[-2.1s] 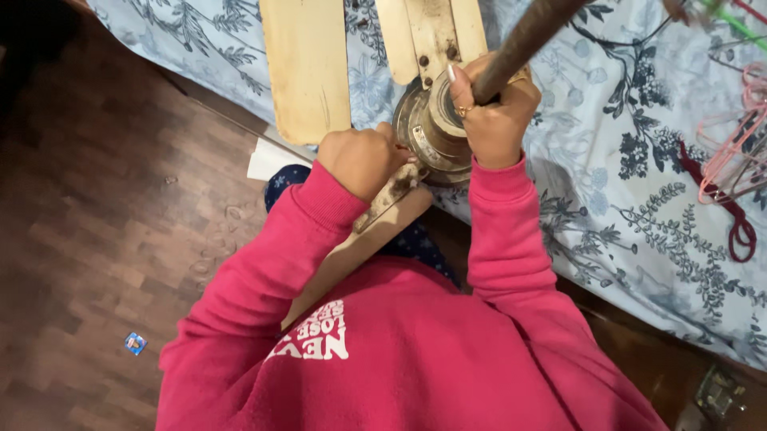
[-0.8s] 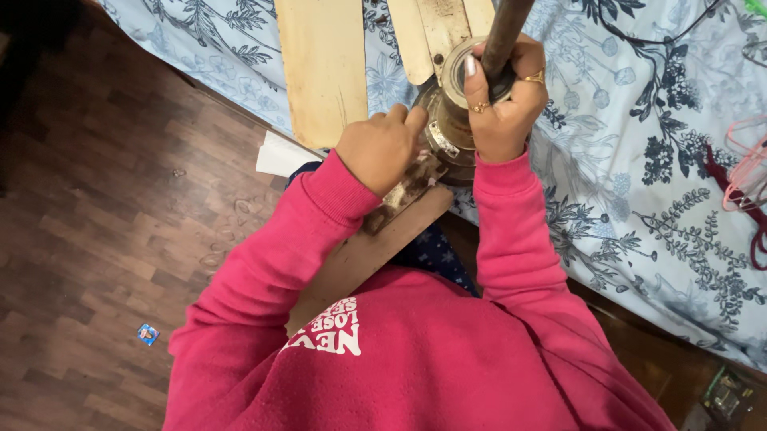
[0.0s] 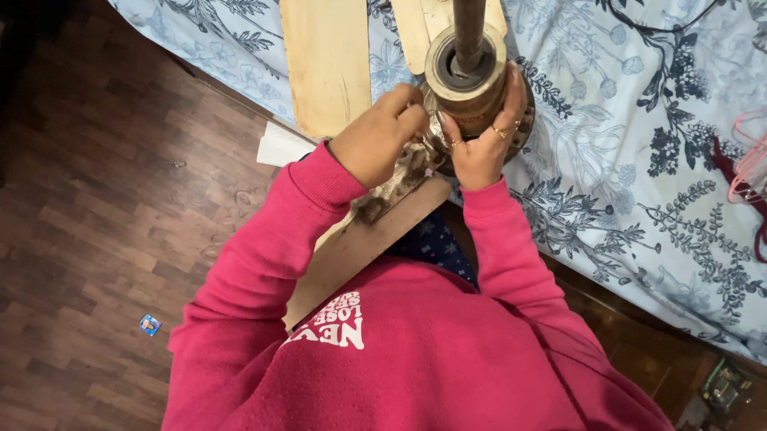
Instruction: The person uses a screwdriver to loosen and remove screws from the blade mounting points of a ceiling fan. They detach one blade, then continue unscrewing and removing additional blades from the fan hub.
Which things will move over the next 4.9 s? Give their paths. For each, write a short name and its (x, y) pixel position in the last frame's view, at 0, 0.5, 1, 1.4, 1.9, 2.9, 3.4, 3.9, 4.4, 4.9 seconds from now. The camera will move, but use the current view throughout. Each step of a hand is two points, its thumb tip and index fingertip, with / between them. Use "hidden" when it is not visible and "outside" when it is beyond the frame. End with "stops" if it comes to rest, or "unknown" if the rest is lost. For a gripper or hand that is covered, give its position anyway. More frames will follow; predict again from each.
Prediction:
yellow-handled screwdriver: hidden hidden (395, 121) (396, 118) (398, 119) (402, 121) (401, 124) (379, 121) (409, 191) (373, 203)
left hand: (402, 137)/(416, 125) (419, 117)/(401, 104) (400, 121)/(383, 108) (400, 117)/(380, 105) (420, 129)/(409, 105) (405, 123)/(391, 106) (403, 129)/(396, 104) (407, 118)/(368, 123) (404, 155)/(414, 106) (381, 133)/(363, 102)
right hand: (440, 111)/(515, 76) (448, 123)/(444, 130) (422, 145)/(437, 124) (420, 147)/(435, 120) (421, 135)/(436, 105) (425, 132)/(433, 105) (422, 132)/(435, 107) (421, 134)/(433, 110) (426, 136)/(431, 112) (417, 134)/(427, 110)

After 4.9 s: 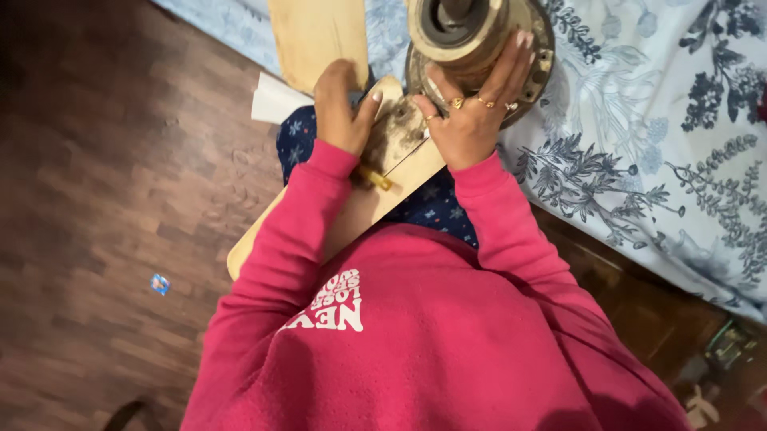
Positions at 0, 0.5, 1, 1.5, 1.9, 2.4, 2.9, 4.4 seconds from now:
ceiling fan motor with downrod: (472, 50) (475, 46) (473, 50) (464, 45) (459, 46) (462, 38) (465, 38) (460, 66)
yellow-handled screwdriver: (373, 177) (378, 168) (392, 100) (398, 81) (404, 83) (360, 50) (308, 11) (389, 100)
left hand: (379, 99)/(358, 65) (387, 164)/(382, 130) (390, 107)/(392, 84) (393, 84)/(396, 71) (399, 85)/(394, 67) unknown
right hand: (419, 100)/(430, 71) (426, 101)/(433, 65) (430, 96)/(432, 68) (457, 87)/(429, 66) (455, 86)/(425, 69) (451, 79)/(427, 68) (458, 77)/(432, 66) (455, 88)/(428, 63)

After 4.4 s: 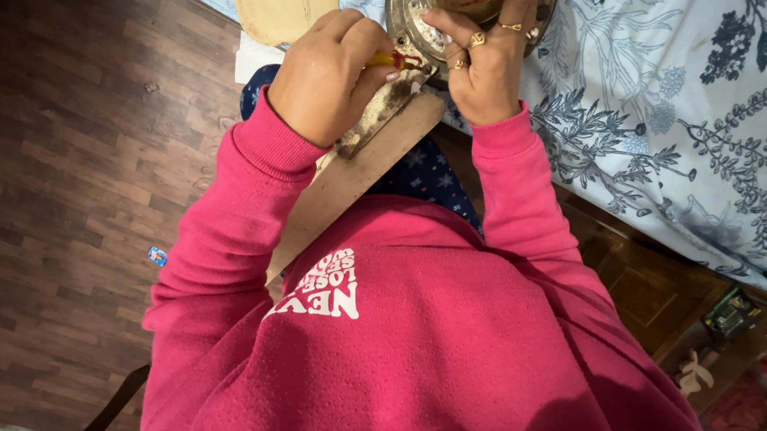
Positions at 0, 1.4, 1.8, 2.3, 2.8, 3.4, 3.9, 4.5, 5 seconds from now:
yellow-handled screwdriver: (388, 59) (388, 61) (390, 60) (394, 57) (394, 55) (408, 64) (419, 71) (398, 69) (416, 66)
left hand: (385, 73)/(378, 56) (380, 72)/(373, 56) (380, 72)/(374, 55) (384, 73)/(375, 55) (383, 69)/(374, 52) (403, 73)/(393, 54) (407, 72)/(395, 45) (384, 59)/(369, 48) (400, 81)/(391, 63)
right hand: (461, 44)/(431, 14) (457, 41)/(430, 19) (455, 42)/(428, 18) (457, 41)/(429, 16) (456, 41)/(427, 17) (456, 54)/(429, 23) (449, 41)/(423, 14) (446, 42)/(422, 20) (439, 36)/(419, 13)

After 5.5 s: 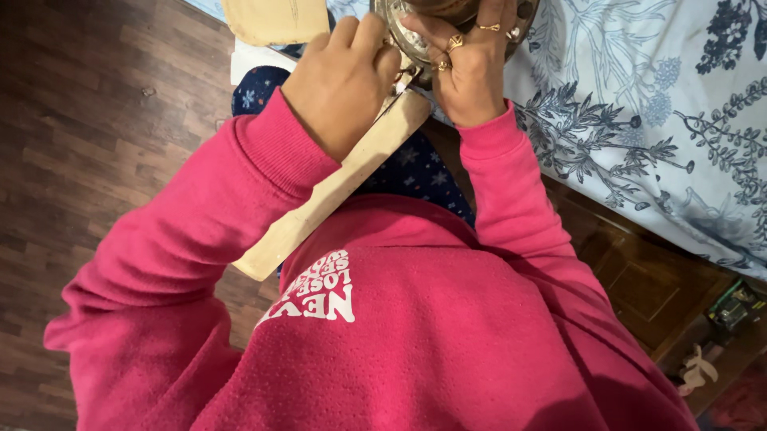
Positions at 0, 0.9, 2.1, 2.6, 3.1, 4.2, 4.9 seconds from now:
left hand: (384, 83)/(374, 71) (379, 80)/(369, 75) (378, 65)/(372, 57) (375, 65)/(368, 67) (376, 62)/(372, 49) (379, 51)/(368, 47) (385, 73)/(364, 57)
right hand: (437, 42)/(409, 14) (412, 88)/(413, 22) (417, 86)/(415, 19) (419, 84)/(419, 18) (422, 86)/(419, 18) (420, 85)/(417, 18) (415, 85)/(419, 19)

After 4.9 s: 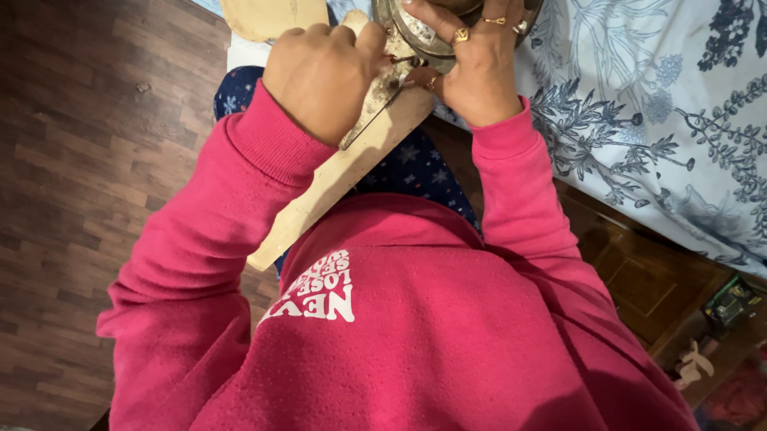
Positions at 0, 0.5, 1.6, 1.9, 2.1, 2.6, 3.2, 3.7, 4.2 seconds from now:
ceiling fan motor with downrod: (455, 12) (455, 13) (457, 10) (451, 9) (456, 5) outside stops
cream fan blade with dirty bracket: (328, 177) (328, 177) (328, 177) (347, 160) (342, 157) (338, 174) (340, 180) (331, 178) (315, 186)
yellow-handled screwdriver: (392, 60) (393, 59) (393, 83) (417, 82) (421, 85) (418, 90) (424, 100) (421, 91) (368, 56)
left hand: (381, 67)/(359, 51) (367, 59)/(361, 58) (389, 75)/(401, 52) (415, 74)/(411, 58) (413, 74)/(412, 54) (413, 86)/(414, 63) (420, 90)/(421, 75) (417, 80)/(406, 72) (371, 37)/(364, 24)
right hand: (412, 79)/(415, 11) (416, 73)/(415, 12) (424, 70)/(418, 8) (415, 77)/(414, 15) (413, 73)/(414, 15) (408, 81)/(413, 29) (411, 83)/(413, 31) (406, 90)/(411, 33) (411, 102)/(413, 32)

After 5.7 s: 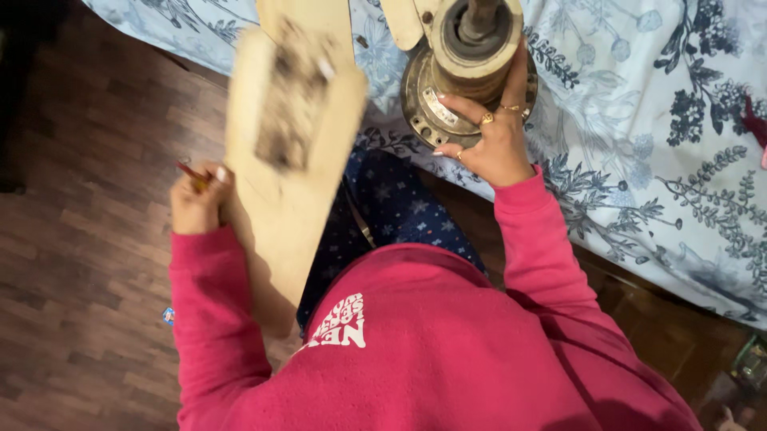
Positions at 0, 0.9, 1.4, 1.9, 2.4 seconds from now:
ceiling fan motor with downrod: (470, 74) (483, 66) (462, 83) (492, 100) (490, 112)
cream fan blade with dirty bracket: (283, 180) (304, 22) (295, 20) (297, 34) (294, 40)
yellow-handled screwdriver: (198, 178) outside (276, 105) (286, 103) (287, 102)
left hand: (225, 174)/(226, 178) outside (299, 109)/(307, 102) (311, 113)/(320, 108) (297, 123)/(308, 117)
right hand: (433, 154)/(440, 103) (494, 86)/(512, 83) outside (591, 43)/(596, 66) (561, 131)/(568, 147)

